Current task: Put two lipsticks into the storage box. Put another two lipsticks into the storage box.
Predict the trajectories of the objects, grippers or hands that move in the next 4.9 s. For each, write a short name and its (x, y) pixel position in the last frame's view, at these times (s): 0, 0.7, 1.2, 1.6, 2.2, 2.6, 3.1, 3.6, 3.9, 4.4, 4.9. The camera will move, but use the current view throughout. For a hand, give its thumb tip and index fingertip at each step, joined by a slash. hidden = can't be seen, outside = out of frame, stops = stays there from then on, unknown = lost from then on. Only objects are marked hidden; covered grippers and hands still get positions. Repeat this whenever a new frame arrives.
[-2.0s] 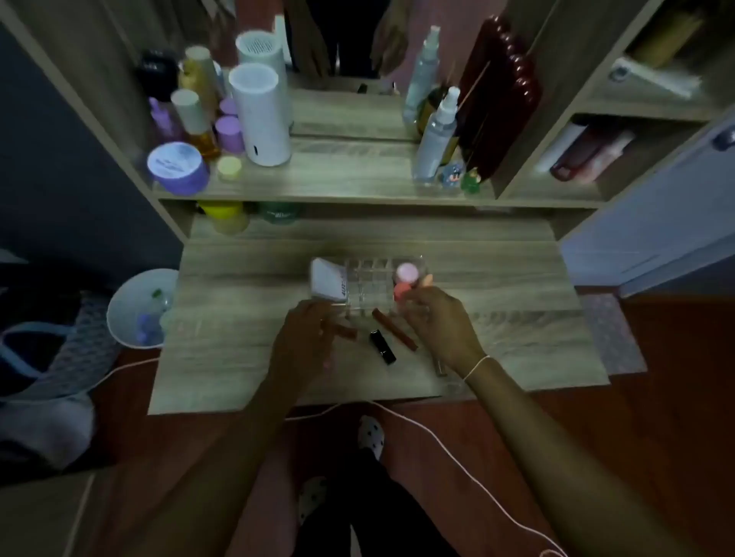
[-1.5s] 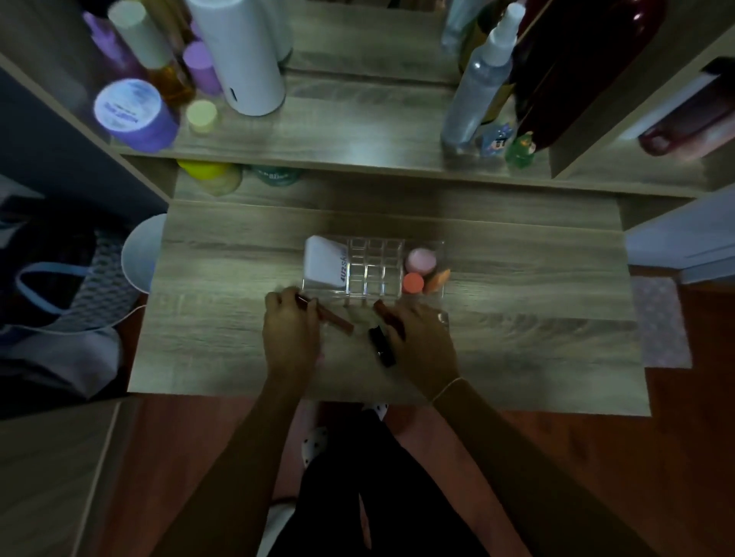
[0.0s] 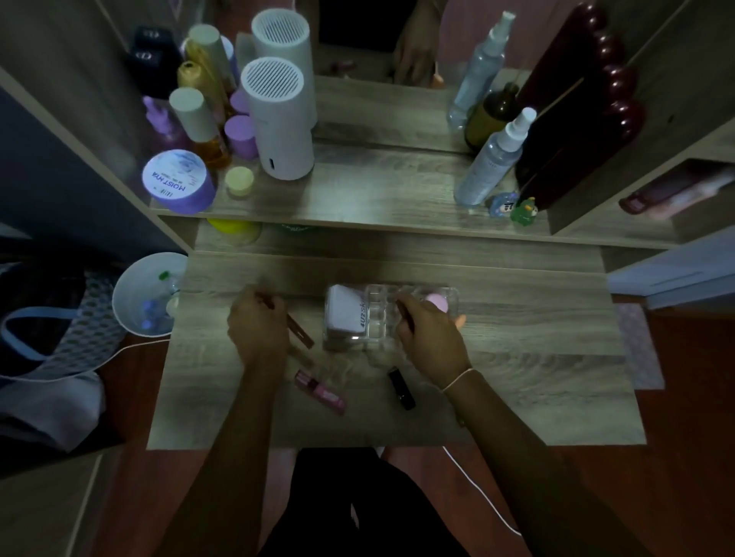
slim brown lipstick: (289, 324) (368, 275) (376, 280) (377, 286) stops
slim brown lipstick: (405, 316) (400, 297) (406, 285) (404, 285) (399, 290) stops
black lipstick: (401, 388) (401, 388) (401, 388) (401, 388) (401, 388) (401, 388) (402, 386) (403, 364) (384, 317) (372, 307) (376, 316)
gold lipstick with silver cap: (461, 404) (461, 404) (461, 404) (461, 404) (461, 404) (461, 404) (457, 380) (490, 381) (503, 326) (425, 282) (423, 287)
left hand: (273, 297)/(267, 295) (369, 270)/(365, 253) (382, 286)/(382, 267) (383, 292)/(383, 272) (384, 313)/(361, 266) (389, 348)/(383, 334) (420, 391)/(385, 349) (409, 372)/(400, 345) (396, 325)/(388, 311) (376, 311)/(375, 293) (376, 317)/(379, 302)
right hand: (402, 314)/(395, 300) (403, 303)/(400, 293) (395, 296)/(397, 278) (397, 299)/(397, 283) (417, 300)/(424, 258) (491, 324)/(496, 310) (443, 386)/(459, 356) (481, 368)/(491, 341) (503, 313)/(526, 286) (427, 281)/(438, 259) (419, 299)/(422, 276)

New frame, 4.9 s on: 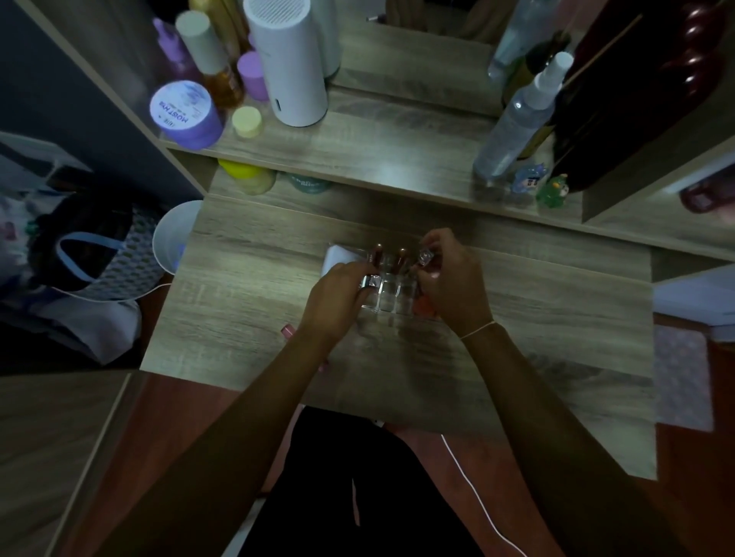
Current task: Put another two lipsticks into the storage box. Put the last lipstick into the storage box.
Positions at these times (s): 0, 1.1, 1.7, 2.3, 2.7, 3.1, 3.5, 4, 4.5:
pink lipstick: (296, 340) (296, 340) (285, 337) (356, 309) (387, 288) (394, 284) (399, 280) stops
left hand: (369, 285)/(376, 270) (321, 309)/(316, 273) (249, 316)/(232, 289) (246, 317)/(230, 289) (246, 317)/(230, 288) (247, 316)/(230, 288) (246, 317)/(230, 289) (243, 318)/(230, 293) (325, 324)/(314, 283)
right hand: (417, 273)/(422, 248) (412, 288)/(424, 256) (284, 344)/(294, 325) (360, 304)/(372, 298) (382, 291)/(396, 283) (381, 289)/(397, 285) (382, 288)/(398, 283) (428, 317)/(433, 308) (427, 348)/(458, 306)

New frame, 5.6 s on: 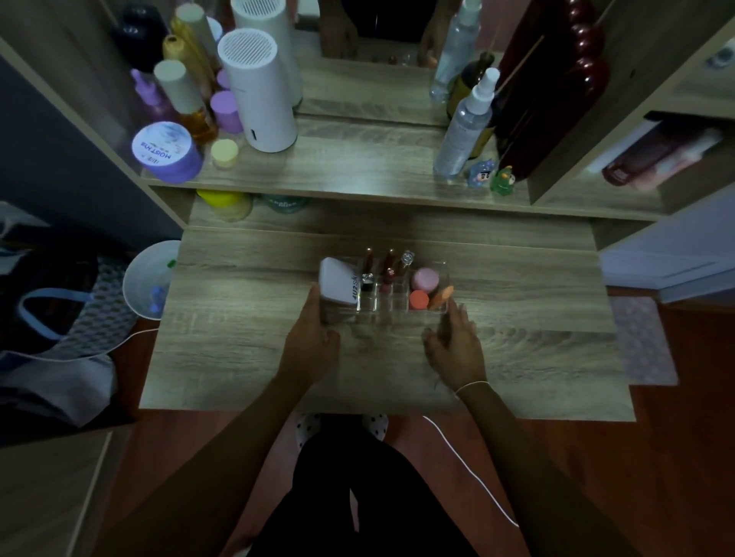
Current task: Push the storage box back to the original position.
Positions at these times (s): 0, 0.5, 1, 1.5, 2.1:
clear acrylic storage box: (385, 291) (440, 294) (509, 285) (521, 268) (518, 268)
left hand: (330, 334)/(319, 280) (383, 331)/(378, 280) (454, 322)/(453, 277) (474, 308)/(477, 263) (470, 326)/(455, 286)
right hand: (428, 329)/(449, 295) (480, 336)/(505, 309) (558, 326)/(571, 301) (573, 304)/(587, 276) (550, 315)/(575, 300)

